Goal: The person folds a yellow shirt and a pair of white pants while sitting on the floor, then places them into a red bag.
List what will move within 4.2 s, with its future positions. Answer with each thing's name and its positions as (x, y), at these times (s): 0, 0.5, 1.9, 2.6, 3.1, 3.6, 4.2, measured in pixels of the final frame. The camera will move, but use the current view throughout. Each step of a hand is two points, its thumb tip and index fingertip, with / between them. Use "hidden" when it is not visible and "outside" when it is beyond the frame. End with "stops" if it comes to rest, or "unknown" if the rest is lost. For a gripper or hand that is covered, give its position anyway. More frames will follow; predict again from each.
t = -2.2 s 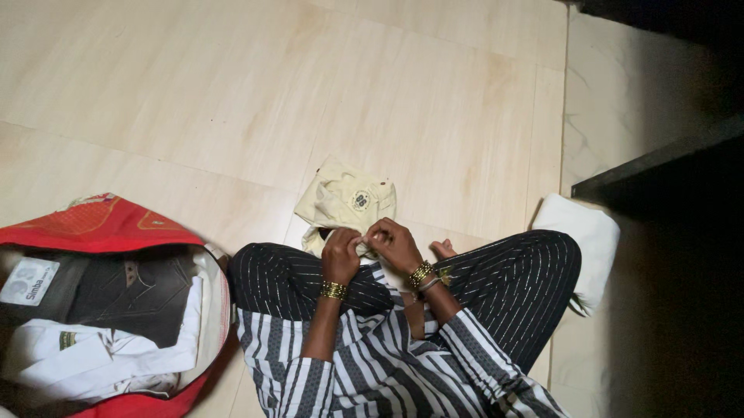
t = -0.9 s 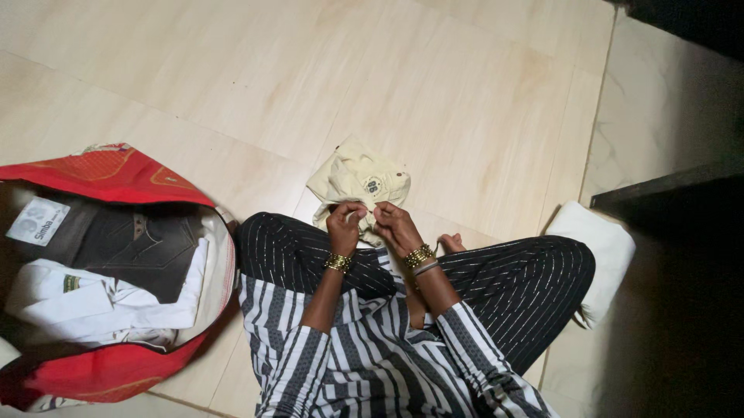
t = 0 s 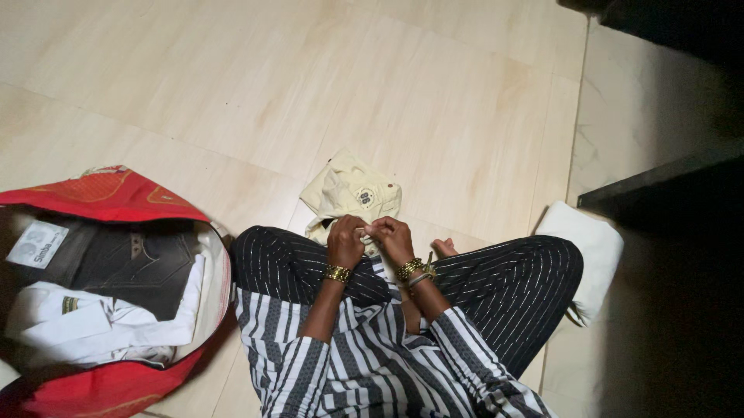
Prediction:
pale yellow shirt: (352, 199) (350, 192) (385, 200) (348, 211) (365, 203) (335, 220) (335, 206)
left hand: (357, 230)/(362, 227) (370, 218)/(370, 215) (394, 205)/(390, 199) (349, 213)/(349, 212) (353, 223)/(351, 224) (333, 200)/(325, 213) (345, 228)/(339, 229)
right hand: (367, 229)/(371, 228) (379, 208)/(377, 212) (424, 175)/(434, 160) (361, 217)/(360, 215) (424, 160)/(412, 157) (346, 191)/(347, 187) (346, 232)/(350, 230)

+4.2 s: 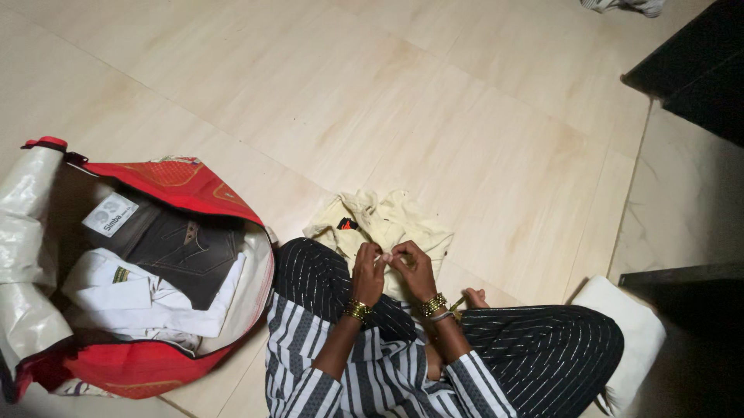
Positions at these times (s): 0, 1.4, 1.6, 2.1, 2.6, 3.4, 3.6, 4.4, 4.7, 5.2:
pale yellow shirt: (381, 230) (420, 220) (427, 245) (425, 244) (422, 243) (446, 249) (450, 250) (423, 235) stops
left hand: (386, 253)/(380, 253) (448, 245)/(449, 238) (420, 227)/(420, 223) (411, 265)/(404, 261) (416, 267)/(408, 269) (436, 231)/(431, 227) (469, 229)/(454, 218) (401, 261)/(388, 256) (404, 259)/(393, 260) (406, 268)/(410, 266)
right hand: (387, 257)/(391, 256) (463, 210)/(463, 202) (440, 217)/(439, 204) (420, 263)/(423, 257) (419, 264)/(426, 260) (493, 207)/(502, 209) (502, 186)/(515, 187) (406, 266)/(412, 263) (407, 261)/(412, 260) (412, 270)/(411, 270)

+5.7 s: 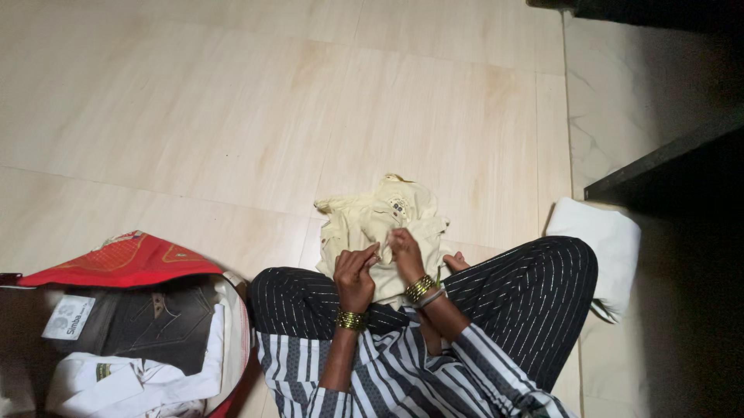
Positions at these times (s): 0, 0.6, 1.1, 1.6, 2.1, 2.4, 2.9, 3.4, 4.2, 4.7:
pale yellow shirt: (381, 230) (371, 215) (365, 226) (366, 223) (370, 230) (379, 233) (367, 220) (367, 219) (372, 230) (368, 217)
left hand: (365, 256)/(376, 246) (371, 200)/(371, 193) (369, 257)/(364, 260) (366, 264)/(365, 263) (390, 272)/(383, 264) (379, 234)/(380, 226) (369, 228)/(368, 228) (358, 252)/(357, 253) (374, 257)/(374, 257) (320, 156)/(301, 132)
right hand: (388, 235)/(387, 237) (362, 142)/(360, 120) (369, 257)/(373, 252) (375, 258)/(377, 257) (409, 224)/(407, 226) (404, 179)/(400, 177) (372, 230)/(378, 221) (365, 260)/(372, 264) (410, 220)/(406, 226) (471, 114)/(464, 93)

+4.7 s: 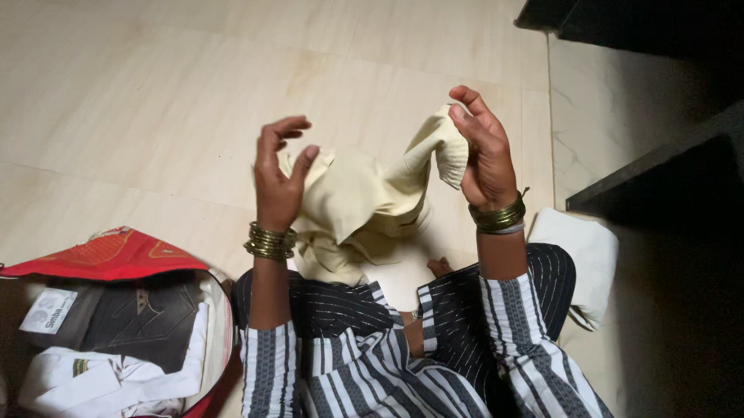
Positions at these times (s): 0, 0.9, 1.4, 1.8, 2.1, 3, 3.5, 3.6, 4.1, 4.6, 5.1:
pale yellow shirt: (360, 203) (404, 226) (403, 124) (377, 195) (379, 201) (362, 241) (447, 206) (519, 197) (526, 205) (562, 235) (565, 240)
white collared shirt: (105, 385) (105, 385) (105, 385) (105, 385) (105, 385) (105, 385) (105, 385) (105, 385) (95, 369) outside (365, 204)
left hand: (318, 144)/(302, 121) (292, 226)/(293, 219) (167, 57)/(183, 33) (374, 283)/(369, 268) (377, 280)/(372, 270) (375, 304)/(384, 295) (320, 287)/(319, 265) (223, 300)/(224, 285) (89, 369)/(11, 382) (22, 367)/outside (323, 216)/(302, 186)
right hand: (459, 110)/(454, 91) (627, 150)/(635, 139) (716, 99)/outside (399, 278)/(399, 277) (400, 274)/(400, 273) (363, 242)/(371, 205) (499, 179)/(494, 171) (539, 196)/(535, 189) (513, 222)/(513, 214) (479, 239)/(480, 225) (414, 242)/(411, 232)

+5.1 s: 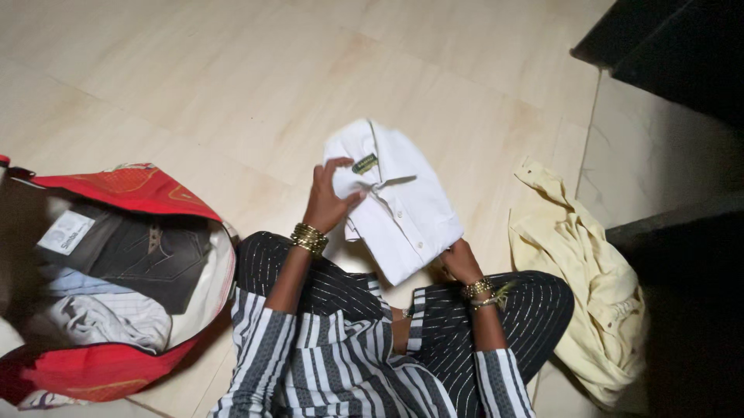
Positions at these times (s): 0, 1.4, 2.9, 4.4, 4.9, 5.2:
white collared shirt: (393, 200) (391, 223) (388, 228) (382, 227) (374, 231) (387, 193)
left hand: (360, 200)/(348, 166) (375, 209)/(377, 198) (374, 227)/(371, 227) (378, 225)/(378, 228) (397, 250)/(395, 247) (429, 202)/(422, 197)
right hand: (435, 245)/(434, 236) (393, 205)/(394, 200) (379, 224)/(383, 227) (383, 225)/(388, 226) (408, 218)/(409, 220) (429, 167)/(429, 165)

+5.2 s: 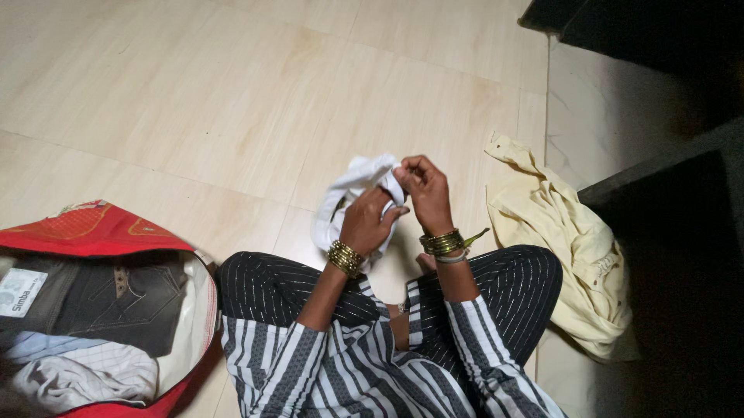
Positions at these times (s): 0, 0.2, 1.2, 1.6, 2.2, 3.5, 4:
white collared shirt: (358, 203) (369, 180) (373, 238) stops
left hand: (403, 209)/(395, 204) (382, 185)/(377, 175) (370, 264)/(368, 267) (362, 264)/(362, 254) (359, 254)/(364, 255) (377, 273)/(372, 260) (356, 254)/(359, 251)
right hand: (398, 173)/(398, 171) (390, 169)/(391, 157) (369, 236)/(371, 237) (348, 252)/(349, 248) (363, 248)/(367, 246) (362, 245)/(365, 242) (360, 252)/(364, 246)

